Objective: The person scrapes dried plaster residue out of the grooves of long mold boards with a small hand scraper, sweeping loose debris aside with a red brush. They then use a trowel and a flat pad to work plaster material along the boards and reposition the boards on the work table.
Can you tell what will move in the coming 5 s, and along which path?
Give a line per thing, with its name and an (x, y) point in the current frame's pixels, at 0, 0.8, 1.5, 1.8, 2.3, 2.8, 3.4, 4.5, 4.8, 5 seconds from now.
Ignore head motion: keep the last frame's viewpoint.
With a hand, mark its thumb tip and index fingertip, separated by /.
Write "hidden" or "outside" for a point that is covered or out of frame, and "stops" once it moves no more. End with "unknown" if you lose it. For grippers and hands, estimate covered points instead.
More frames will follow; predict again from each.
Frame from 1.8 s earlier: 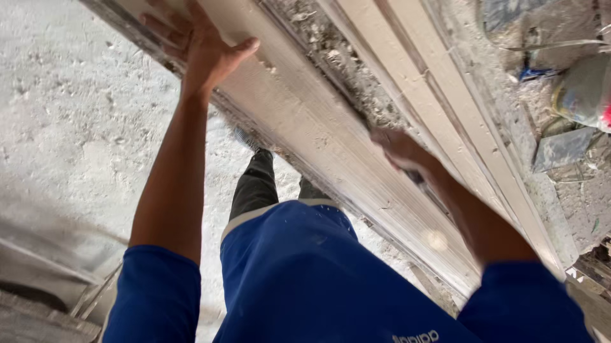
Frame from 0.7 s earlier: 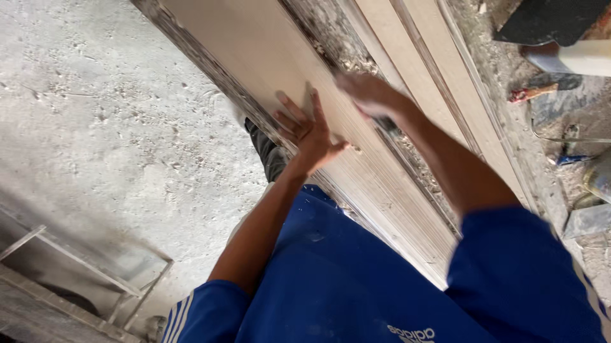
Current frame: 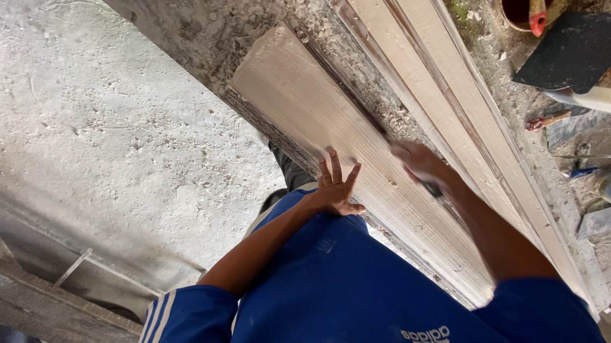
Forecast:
small dark-handled hand scraper: (411, 166) (344, 108) (152, 0) outside outside outside outside (287, 169) (273, 159) (262, 152)
left hand: (368, 217)/(359, 170) (278, 146)/(270, 126) (130, 54)/(123, 44) (126, 10)/(119, 6) outside/(128, 2) outside/(116, 7) outside/(109, 21) (225, 97)/(220, 98) (243, 115)/(234, 106) (235, 116)/(220, 98)
right hand: (394, 153)/(391, 146) (312, 86)/(313, 73) (152, 2)/outside outside outside outside (161, 8)/outside (282, 180)/(289, 161) (270, 171)/(273, 153) (261, 160)/(268, 139)

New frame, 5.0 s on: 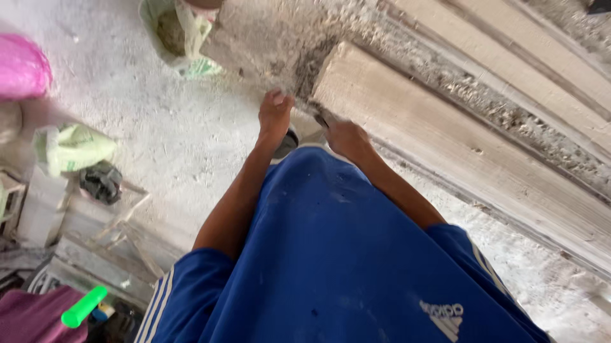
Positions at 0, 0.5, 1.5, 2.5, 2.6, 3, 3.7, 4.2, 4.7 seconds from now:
small dark-handled hand scraper: (324, 122) (353, 132) (328, 112) (288, 96) (270, 103) (304, 127) (300, 125) (301, 124) (308, 107)
left hand: (293, 89)/(279, 81) (291, 88)/(285, 82) (297, 96)/(292, 92) (268, 51)/(261, 52) (268, 57)/(262, 51) (310, 106)/(324, 93) (311, 114)/(316, 107) (315, 111)/(318, 103) (318, 103)/(318, 100)
right hand: (324, 129)/(326, 110) (354, 142)/(356, 129) (326, 106)/(334, 110) (286, 102)/(291, 102) (267, 103)/(278, 100) (307, 120)/(307, 124) (301, 120)/(300, 126) (305, 114)/(308, 120) (301, 101)/(306, 104)

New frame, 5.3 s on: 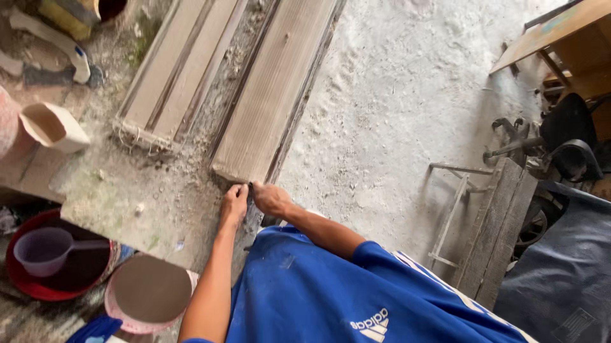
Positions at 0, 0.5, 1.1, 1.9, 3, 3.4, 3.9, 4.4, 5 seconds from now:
small dark-handled hand scraper: (252, 189) (252, 190) (257, 190) (268, 182) (254, 180) (258, 182) (253, 181) stops
left hand: (248, 179)/(246, 182) (247, 183)/(244, 186) (245, 185)/(238, 189) (231, 192)/(222, 185) (247, 178)/(246, 177) (250, 179)/(247, 178) (245, 177)/(245, 179) (243, 171)/(245, 167) (239, 164)/(242, 164)
right hand: (251, 190)/(256, 186) (255, 193)/(260, 192) (255, 190)/(261, 186) (265, 184)/(264, 177) (249, 179)/(258, 181) (254, 180)/(264, 181) (253, 182)/(261, 182) stops

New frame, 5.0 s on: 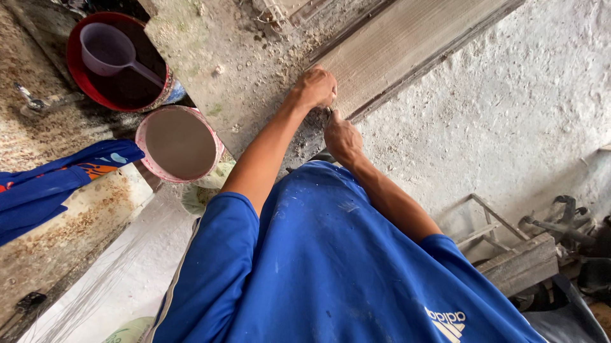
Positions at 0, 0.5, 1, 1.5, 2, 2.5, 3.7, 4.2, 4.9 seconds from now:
small dark-handled hand scraper: (328, 115) (330, 110) (343, 144) (350, 144) (350, 138) (350, 144) (352, 132) (345, 133) (344, 127)
left hand: (326, 92)/(328, 95) (340, 88)/(335, 95) (324, 124)/(329, 112) (320, 118)/(331, 111) (324, 124)/(333, 112) (328, 125)/(331, 112) (327, 105)/(329, 103) (329, 86)/(325, 88) (324, 85)/(322, 91)
right hand: (326, 117)/(333, 119) (322, 115)/(327, 116) (327, 103)/(334, 108) (333, 104)/(338, 110) (340, 105)/(341, 109) (334, 107)/(341, 112) (330, 103)/(330, 110) (325, 99)/(333, 95) (315, 96)/(329, 92)

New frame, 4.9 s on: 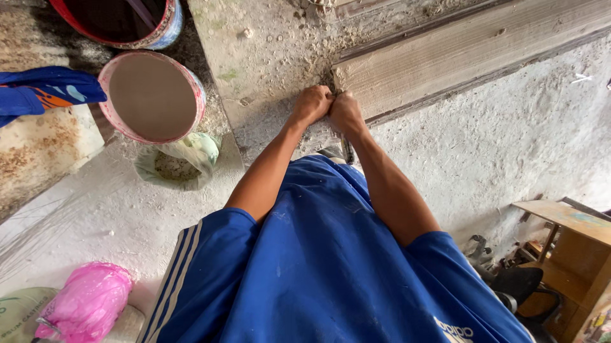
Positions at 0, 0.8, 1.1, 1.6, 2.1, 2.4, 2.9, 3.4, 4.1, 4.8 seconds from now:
small dark-handled hand scraper: (346, 138) (358, 136) (344, 139) (358, 121) (358, 134) (354, 129) (350, 114) (386, 143) (308, 119) (316, 151)
left hand: (339, 93)/(333, 97) (336, 96)/(328, 96) (333, 96)/(328, 90) (348, 100)/(349, 108) (348, 109)/(349, 116) (344, 112)/(340, 110) (338, 65)/(333, 69) (348, 133)/(333, 96) (321, 83)/(335, 62) (304, 59)/(311, 46)
right hand: (328, 101)/(340, 101) (348, 110)/(351, 111) (341, 108)/(346, 110) (350, 83)/(351, 90) (340, 94)/(341, 106) (329, 98)/(334, 99) (324, 83)/(332, 93) (373, 127)/(376, 108) (303, 125)/(304, 109) (315, 161)/(317, 140)

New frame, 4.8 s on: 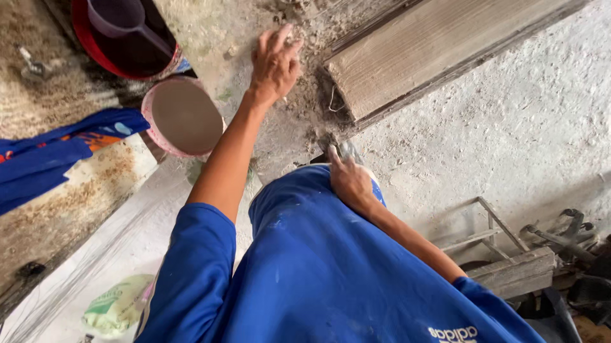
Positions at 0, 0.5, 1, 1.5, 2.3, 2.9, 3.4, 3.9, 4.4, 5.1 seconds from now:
small dark-handled hand scraper: (329, 147) (342, 146) (345, 58) (303, 50) outside (306, 49) (281, 52) (329, 47) (367, 64) (333, 71)
left hand: (297, 53)/(304, 36) (286, 42)/(273, 12) (306, 77)/(265, 26) (293, 48)/(252, 10) (301, 40)/(294, 31) (295, 67)/(277, 42) (269, 51)/(252, 30) (306, 86)/(277, 48) (331, 94)/(315, 64) (220, 155)/(205, 155)
right hand: (329, 157)/(329, 135) (346, 165)/(340, 143) (367, 74)/(372, 64) (329, 44)/(307, 51) (356, 4)/outside (315, 37)/(307, 48) (291, 35)/(280, 44) (345, 45)/(329, 46) (386, 75)/(380, 61) (345, 62)/(328, 65)

